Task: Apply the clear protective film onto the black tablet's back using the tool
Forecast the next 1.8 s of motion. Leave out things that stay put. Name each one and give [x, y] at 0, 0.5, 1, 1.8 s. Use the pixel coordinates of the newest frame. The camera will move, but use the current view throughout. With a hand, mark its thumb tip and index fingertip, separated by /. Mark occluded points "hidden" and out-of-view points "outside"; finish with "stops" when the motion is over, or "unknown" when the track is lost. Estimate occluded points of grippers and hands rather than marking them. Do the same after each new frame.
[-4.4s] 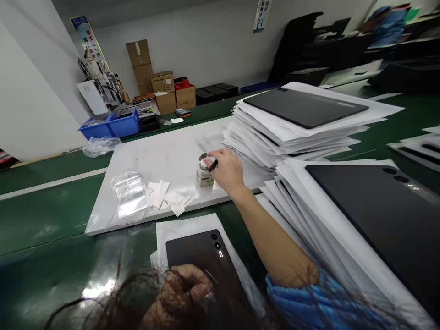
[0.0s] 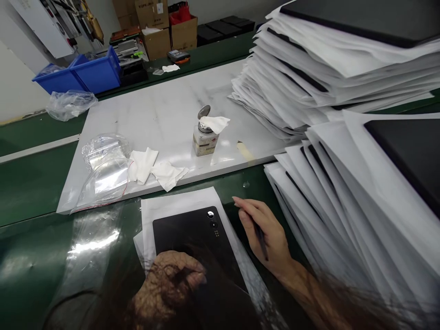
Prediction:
black tweezers: [261, 238] [282, 269] [267, 245] [248, 215]
left hand: [199, 274]/[204, 273] [194, 268]/[202, 271] [194, 263]/[198, 268] [192, 265]/[202, 271]
right hand: [239, 210]/[227, 198] [243, 277]/[245, 274] unknown

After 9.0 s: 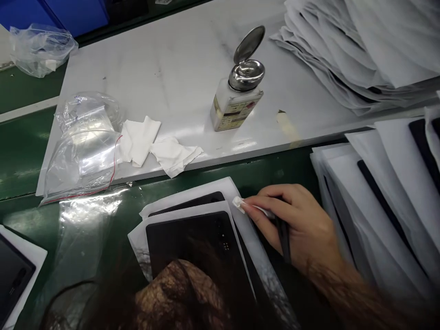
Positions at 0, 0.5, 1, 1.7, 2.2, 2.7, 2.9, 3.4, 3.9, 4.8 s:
black tweezers: [283, 237] [260, 229] [263, 215] [355, 149] [338, 288] [326, 281] [326, 281] [343, 299] [281, 231] [272, 229]
white cleaning wipe: [239, 204] [226, 203] [231, 192] [257, 68] stops
clear plastic film sheet: hidden hidden outside [215, 318] outside outside outside outside [217, 317] [218, 315]
right hand: [243, 199]/[240, 208] [231, 198]/[227, 206] [237, 185]/[233, 193] [324, 103]/[275, 70] [279, 315]/[289, 286] [254, 302]/[284, 302] [254, 299]/[285, 298] [264, 317]/[306, 322] [246, 225]/[254, 226] [228, 223]/[244, 223]

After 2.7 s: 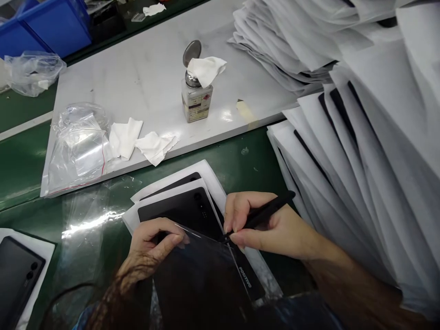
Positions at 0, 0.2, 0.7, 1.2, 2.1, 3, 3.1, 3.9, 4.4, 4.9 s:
black tweezers: [263, 214] [263, 213] [269, 219] [238, 189] [234, 190] [257, 210] [256, 211] [266, 211] [242, 199] [241, 199]
clear plastic film sheet: [199, 275] [200, 276] [200, 275] [201, 267] [201, 265] [196, 268] [197, 269] [195, 265] [203, 275] [204, 275]
left hand: [185, 233]/[186, 239] [182, 234]/[184, 238] [182, 230]/[184, 236] [187, 234]/[192, 235] [187, 235]/[193, 236] [179, 229]/[178, 234] [180, 229]/[178, 236] [176, 223]/[180, 233] [190, 242]/[198, 248] [194, 243]/[196, 245]
right hand: [217, 239]/[239, 236] [217, 236]/[240, 234] [221, 244]/[249, 242] [211, 187]/[224, 193] [200, 190]/[218, 193] [224, 241]/[241, 232] [224, 241]/[242, 231] [229, 241]/[250, 233] [206, 200]/[226, 203] [207, 195]/[222, 203]

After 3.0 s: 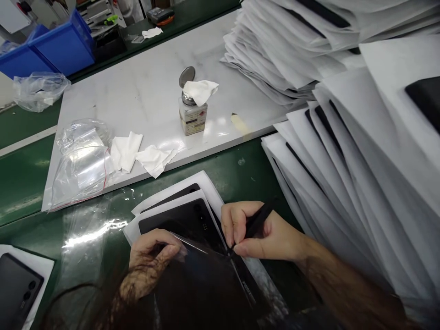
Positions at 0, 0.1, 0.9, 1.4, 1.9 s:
black tweezers: [254, 223] [253, 224] [263, 224] [241, 211] [240, 211]
clear plastic film sheet: [198, 284] [198, 285] [197, 281] [205, 292] [206, 291]
left hand: [180, 242]/[179, 247] [180, 243]/[178, 249] [177, 236]/[181, 246] [191, 255]/[200, 262] [195, 256]/[197, 258]
right hand: [223, 255]/[241, 246] [224, 255]/[241, 245] [229, 256]/[249, 247] [205, 212]/[225, 214] [206, 207]/[221, 214]

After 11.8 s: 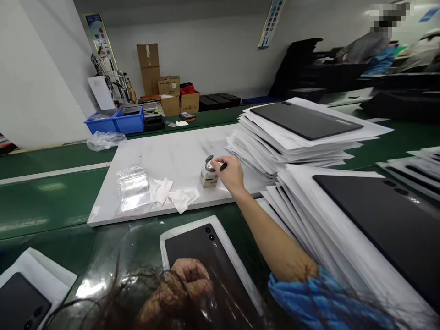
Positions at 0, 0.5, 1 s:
black tweezers: [223, 167] [228, 172] [247, 215]
white cleaning wipe: [211, 163] [216, 165] [220, 166]
clear plastic film sheet: [223, 298] [220, 306] [209, 295]
left hand: [222, 287]/[208, 288] [217, 279]/[203, 285] [198, 253]/[191, 266]
right hand: [211, 159]/[213, 164] [214, 163]/[214, 165] [223, 193]/[214, 198]

